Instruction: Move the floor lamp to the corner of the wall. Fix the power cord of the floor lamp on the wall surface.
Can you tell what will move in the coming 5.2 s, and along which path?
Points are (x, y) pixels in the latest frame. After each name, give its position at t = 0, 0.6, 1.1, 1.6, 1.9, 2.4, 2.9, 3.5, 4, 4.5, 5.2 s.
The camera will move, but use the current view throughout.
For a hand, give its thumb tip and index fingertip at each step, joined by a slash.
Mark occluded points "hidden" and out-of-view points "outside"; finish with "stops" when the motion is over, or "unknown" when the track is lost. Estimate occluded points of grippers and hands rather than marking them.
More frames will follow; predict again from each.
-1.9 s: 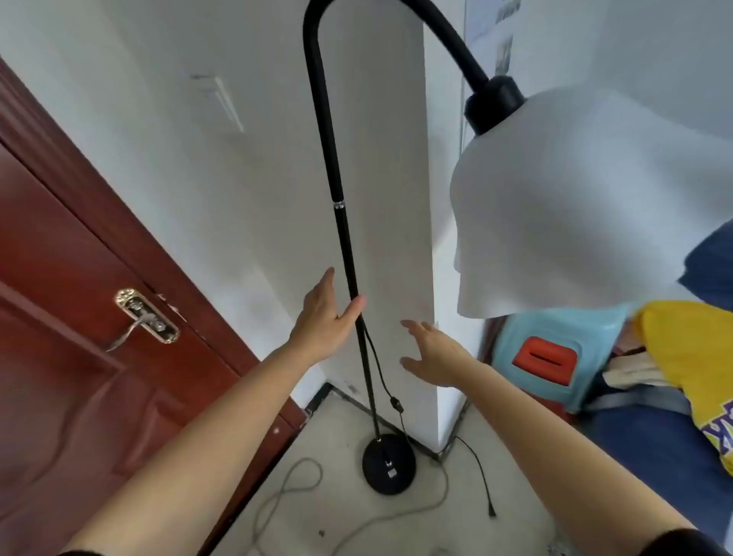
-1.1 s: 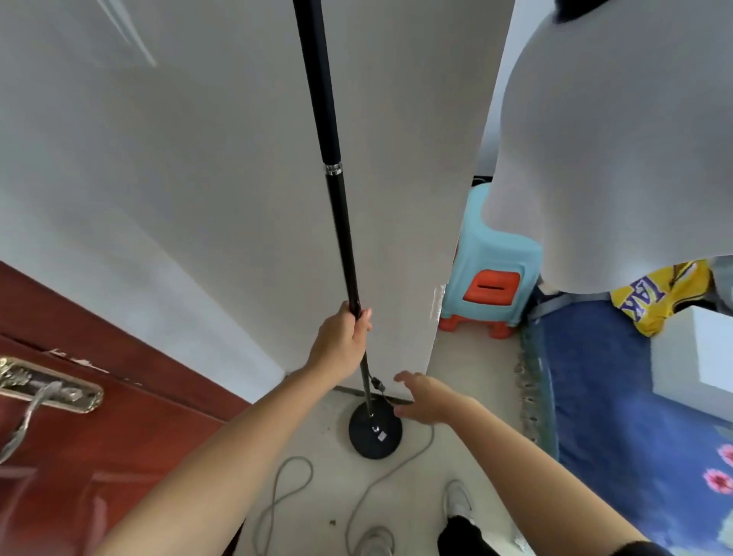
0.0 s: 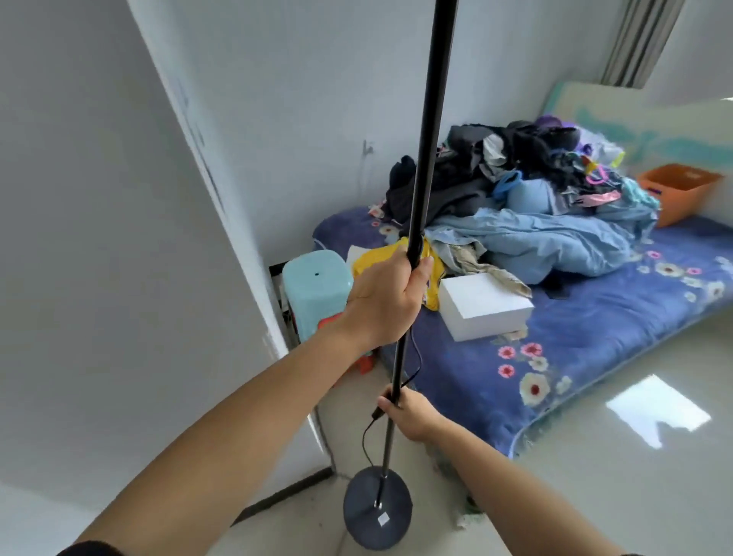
black floor lamp with white shade: (416, 238) outside outside outside outside outside outside outside outside outside outside
black power cord with inline switch: (377, 415) (621, 460) outside outside outside outside outside outside outside outside outside
left hand: (426, 256)/(416, 281) outside outside outside outside outside outside outside outside outside outside
right hand: (380, 399)/(381, 411) outside outside outside outside outside outside outside outside outside outside

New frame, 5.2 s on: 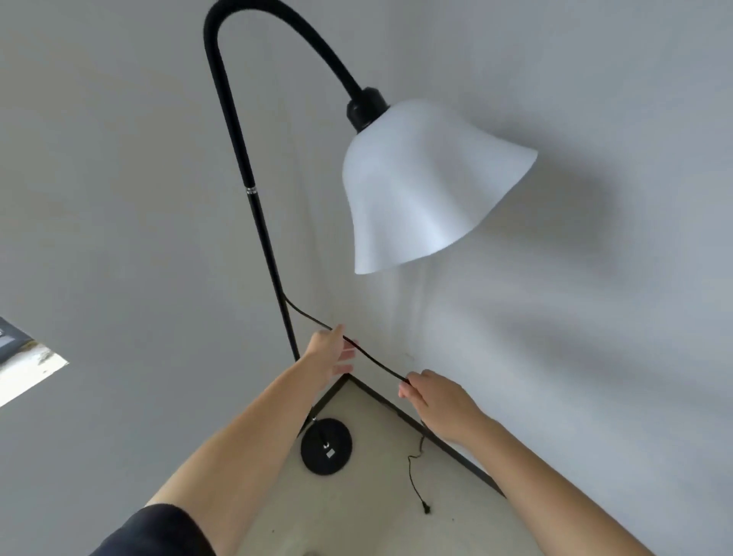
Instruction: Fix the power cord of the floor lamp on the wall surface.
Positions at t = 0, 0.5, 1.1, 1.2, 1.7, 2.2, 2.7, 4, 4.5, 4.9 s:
black power cord with inline switch: (395, 375) (399, 418) (386, 421) (388, 419) (388, 379) (404, 379) (397, 369) (395, 355) stops
left hand: (341, 329)/(346, 342) (329, 332)/(345, 335) (371, 393)/(364, 404) (380, 402)/(379, 415) (367, 352)/(369, 356) (395, 372)/(395, 366) (391, 365)/(394, 364) (405, 357)/(408, 359) stops
right hand: (405, 382)/(403, 397) (401, 445)/(418, 464) (398, 432)/(393, 445) (395, 426)/(390, 439) (430, 417)/(428, 437) (418, 380)/(413, 392) (409, 373)/(406, 380) (416, 368)/(414, 365) (416, 366)/(415, 364) (425, 385)/(421, 392)

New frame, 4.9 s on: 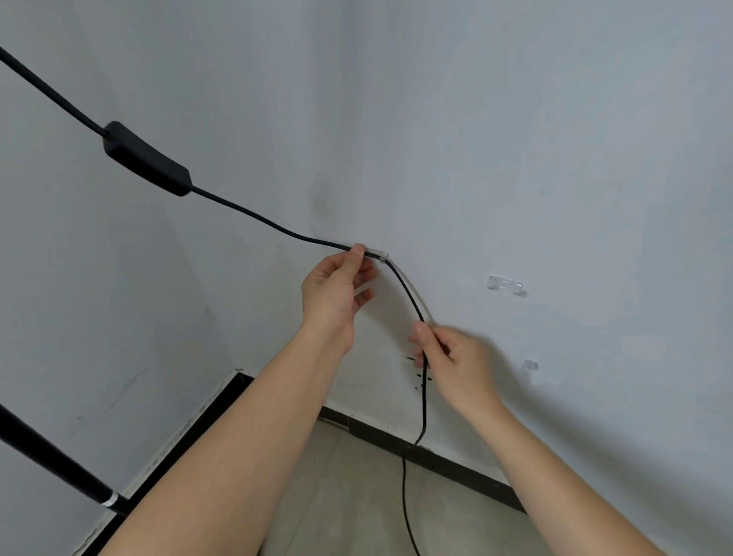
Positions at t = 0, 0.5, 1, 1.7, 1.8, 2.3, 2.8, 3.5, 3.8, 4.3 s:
black power cord with inline switch: (341, 246) (398, 261) (420, 266) stops
left hand: (362, 248)/(361, 255) (366, 249)/(377, 269) (481, 297)/(485, 298) (495, 292)/(502, 297) (490, 282)/(496, 289) (498, 283)/(484, 282) (506, 279)/(504, 296) (532, 327)/(535, 331) (514, 346)/(515, 347) (481, 335)/(479, 335)
right hand: (419, 323)/(409, 343) (519, 332)/(516, 362) (523, 308)/(516, 337) (554, 284)/(544, 295) (560, 281)/(545, 283) (551, 316)/(540, 314) (519, 326)/(515, 330) (501, 395)/(488, 397) (505, 421)/(492, 424) (544, 420)/(538, 429)

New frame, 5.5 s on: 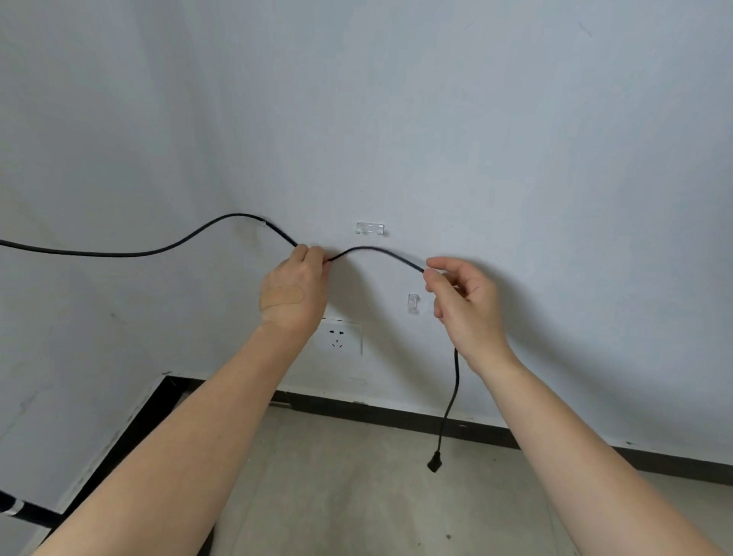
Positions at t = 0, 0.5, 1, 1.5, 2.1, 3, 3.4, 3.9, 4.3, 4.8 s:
black power cord with inline switch: (286, 237) (289, 237) (284, 234) (284, 235) (290, 224) (283, 224) (272, 224) (268, 225) (286, 227) (291, 228)
left hand: (322, 257)/(319, 256) (320, 253)/(314, 254) (353, 238)/(353, 241) (300, 239)/(295, 253) (273, 222)/(267, 228) (259, 223)/(256, 224) (246, 228)/(254, 226) (243, 222)/(243, 223) (306, 256)/(310, 254) (411, 302)/(409, 303)
right hand: (428, 272)/(425, 263) (414, 235)/(406, 252) (394, 215)/(397, 218) (400, 247)/(404, 253) (394, 251)/(394, 252) (396, 262)/(397, 247) (296, 227)/(288, 214) (316, 242)/(295, 230) (426, 280)/(431, 272) (413, 339)/(411, 327)

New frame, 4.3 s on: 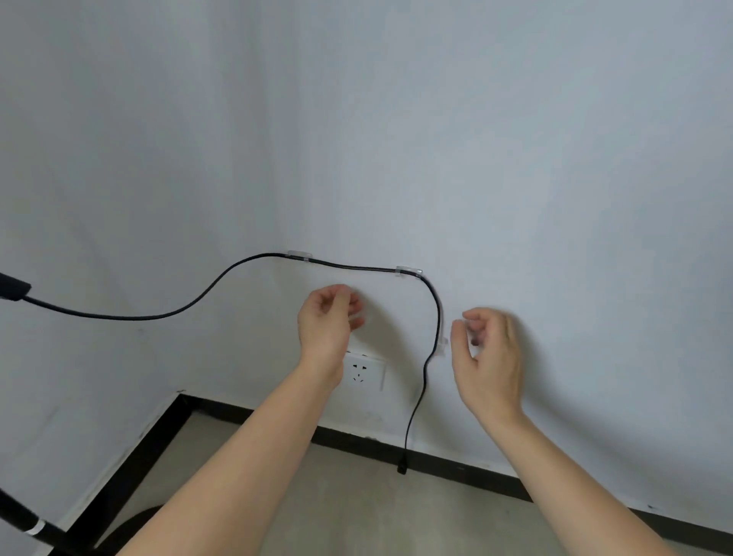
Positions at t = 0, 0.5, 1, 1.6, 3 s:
left hand: (343, 293)/(347, 291) (441, 345)/(437, 345) (429, 344)/(428, 343) (431, 343)/(434, 340) (411, 347)/(413, 351)
right hand: (459, 326)/(465, 318) (438, 381)/(436, 368) (421, 382)/(426, 385) (440, 381)/(439, 381) (410, 395)/(413, 386)

